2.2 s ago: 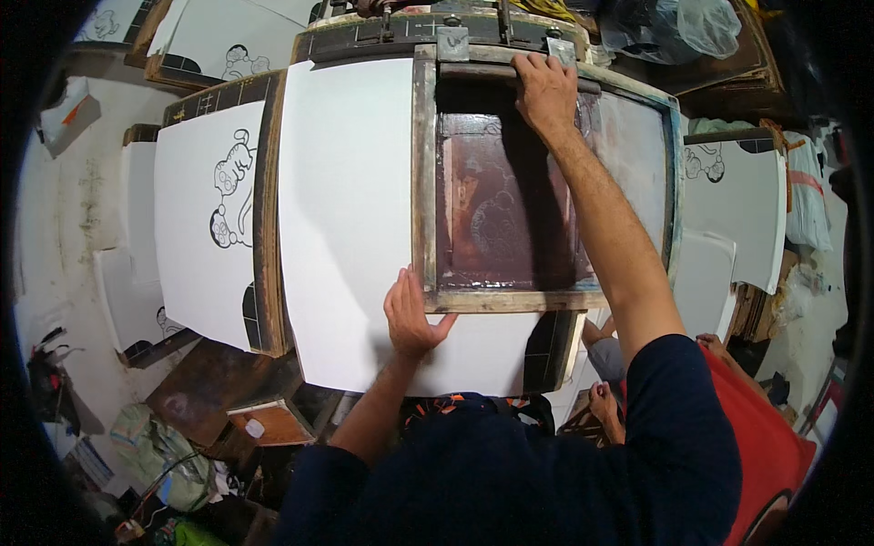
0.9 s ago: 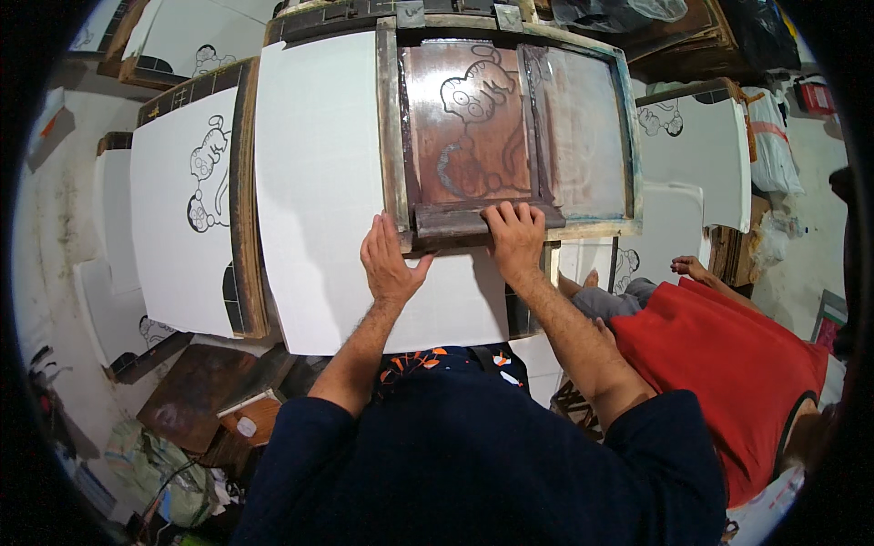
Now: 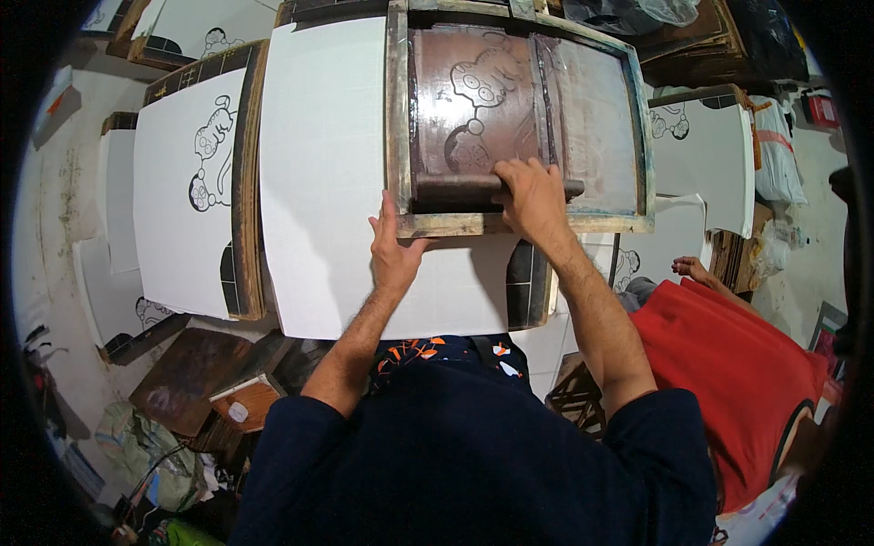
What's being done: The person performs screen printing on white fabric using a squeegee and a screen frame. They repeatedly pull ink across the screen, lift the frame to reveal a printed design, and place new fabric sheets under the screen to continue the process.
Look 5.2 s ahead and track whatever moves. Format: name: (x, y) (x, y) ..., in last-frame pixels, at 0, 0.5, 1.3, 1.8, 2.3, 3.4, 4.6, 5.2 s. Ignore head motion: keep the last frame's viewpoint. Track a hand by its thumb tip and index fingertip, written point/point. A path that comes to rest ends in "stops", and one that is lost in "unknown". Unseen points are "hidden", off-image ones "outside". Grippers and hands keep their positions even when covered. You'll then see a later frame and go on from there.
dark wooden squeegee: (497, 188) (474, 20) (549, 178) hidden hidden hidden (618, 6) (492, 196)
wooden screen printing frame: (519, 120) (514, 116) (574, 105) outside outside outside (626, 68) (520, 135)
board with white printed fabric: (198, 191) (198, 191) (198, 191) (198, 191) (189, 197) (391, 187) (412, 202) (412, 202)
left hand: (428, 237)/(383, 191) (424, 249)/(383, 201) (463, 203)/(376, 125) (266, 271)/(251, 257) (251, 274)/(243, 238) (300, 275)/(280, 275) (393, 210)/(347, 162) (421, 245)/(371, 218)
right hand: (506, 197)/(499, 174) (489, 35)/(484, 11) (534, 183)/(579, 146) unknown

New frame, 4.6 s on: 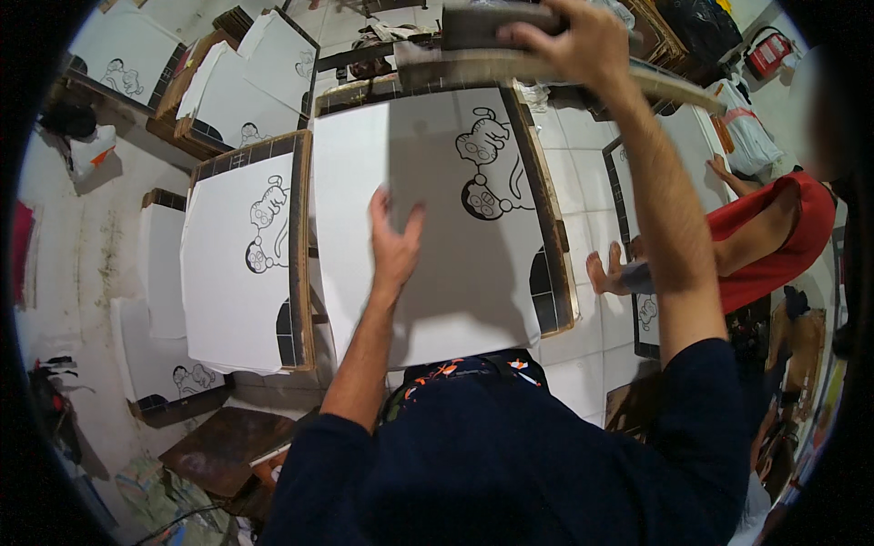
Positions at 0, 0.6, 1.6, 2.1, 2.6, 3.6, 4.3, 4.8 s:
dark wooden squeegee: (516, 25) (502, 215) (508, 218) (508, 215) (505, 198) (517, 231) outside outside
wooden screen printing frame: (553, 68) (512, 161) (512, 161) (513, 162) (509, 156) (516, 159) (530, 16) outside
left hand: (421, 207)/(382, 187) (452, 272)/(405, 255) (463, 275)/(426, 239) (463, 272)/(423, 239) (462, 272)/(423, 240) (463, 257)/(420, 228) (321, 301)/(304, 289) (320, 318)/(319, 286)
right hand: (509, 37)/(540, 11) (508, 222)/(500, 206) (512, 233)/(504, 208) (515, 220)/(505, 201) (509, 204)/(503, 188) (521, 246)/(513, 219) outside outside

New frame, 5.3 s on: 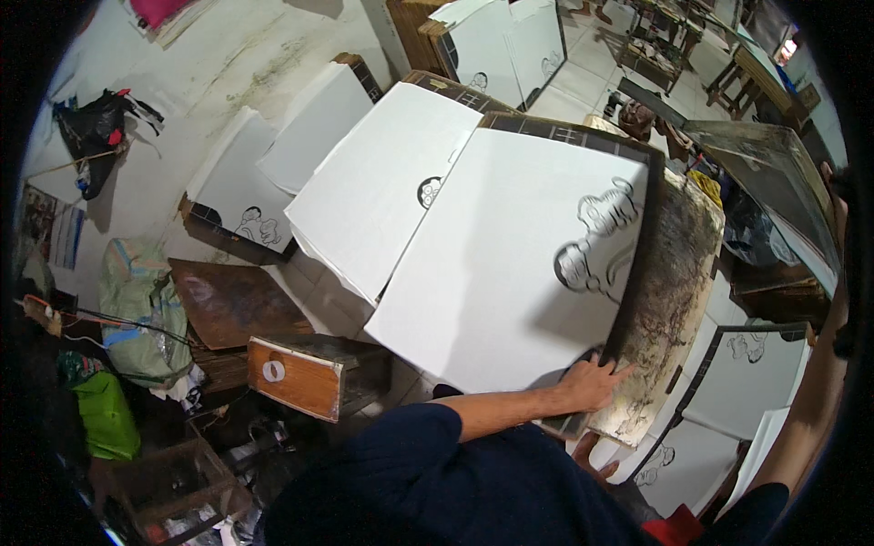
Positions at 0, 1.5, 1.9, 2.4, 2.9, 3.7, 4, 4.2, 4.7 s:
dark wooden squeegee: hidden hidden (668, 341) (678, 269) (664, 258) (647, 334) (678, 245) (680, 230) (683, 231)
wooden screen printing frame: (772, 184) (794, 223) (697, 299) (667, 301) stops
board with white printed fabric: (512, 266) (590, 285) (579, 293) stops
left hand: (602, 396)/(623, 370) (506, 285)/(471, 255) (601, 296)/(609, 311) (580, 354)/(581, 304) (582, 355)/(582, 303) (585, 351)/(583, 302) (579, 354)/(582, 305) stops
right hand: (820, 166)/(833, 185) (805, 178)/(817, 198) (655, 339)/(674, 330) (674, 280)/(682, 263) (665, 270)/(664, 247) (645, 341)/(651, 329) (675, 257)/(678, 239) (679, 238)/(682, 223) (682, 237)/(685, 223)

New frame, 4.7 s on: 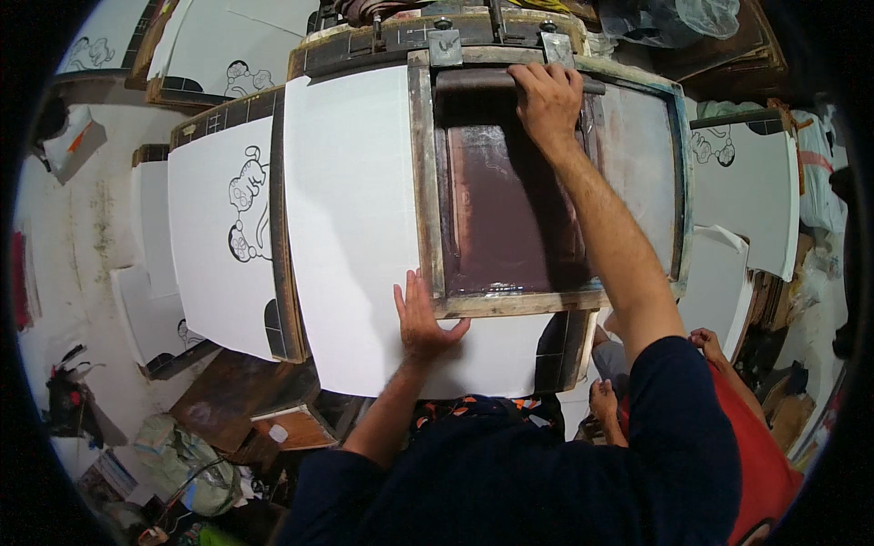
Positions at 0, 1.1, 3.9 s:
dark wooden squeegee: (519, 83) (528, 267) hidden
wooden screen printing frame: (549, 180) (557, 181) outside
left hand: (462, 315)/(421, 277) (461, 297)/(416, 259) (299, 283)/(297, 252)
right hand: (524, 91)/(513, 73) (534, 275)/(528, 252) unknown

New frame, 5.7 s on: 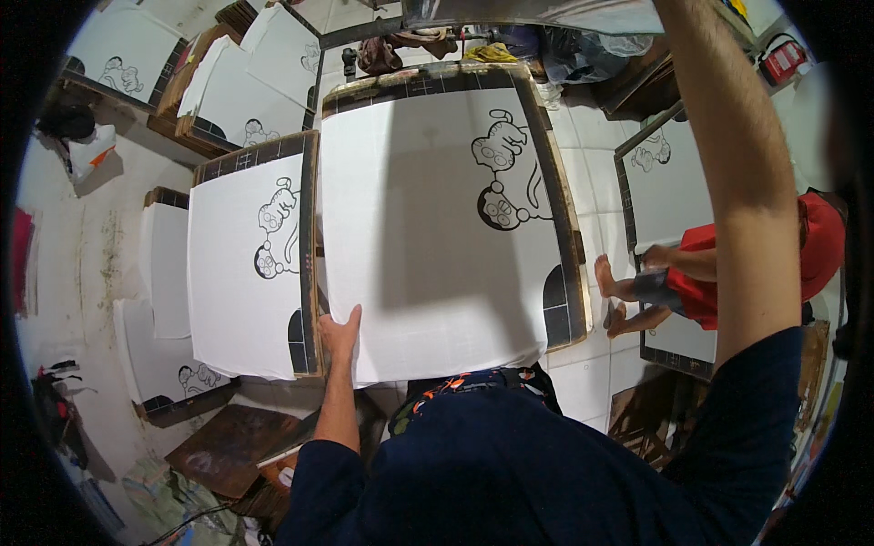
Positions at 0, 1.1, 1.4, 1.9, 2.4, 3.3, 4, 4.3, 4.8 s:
dark wooden squeegee: hidden (507, 128) (499, 112) (504, 153) (487, 113) (520, 244) (517, 205) (477, 92) (531, 214)
wooden screen printing frame: (546, 14) (527, 173) (527, 173) (527, 173) (527, 173) (527, 173) (524, 173) (523, 170) (528, 165)
left hand: (358, 310)/(326, 314) (476, 292)/(438, 255) (472, 297)/(436, 261) (471, 296)/(437, 260) (471, 295)/(437, 260) (472, 285)/(436, 250) (476, 283)/(431, 251) (471, 288)/(429, 254) (479, 271)/(424, 235)

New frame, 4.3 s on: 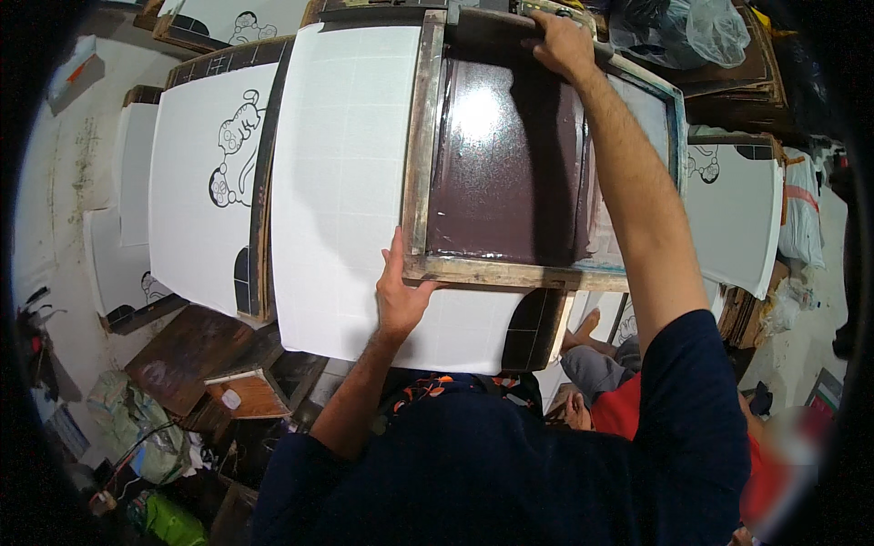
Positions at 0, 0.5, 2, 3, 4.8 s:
dark wooden squeegee: (519, 30) (534, 233) hidden hidden (495, 252)
wooden screen printing frame: (546, 153) (556, 156) (659, 7) (662, 26) (528, 205)
board with white printed fabric: (216, 188) (216, 188) (211, 212) (383, 226) (411, 241)
left hand: (436, 277)/(395, 226) (447, 273)/(387, 214) (306, 250)/(304, 209) (291, 296)/(281, 299) (428, 294)/(388, 256)
right hand: (530, 43)/(529, 15) (541, 258)/(548, 220) unknown

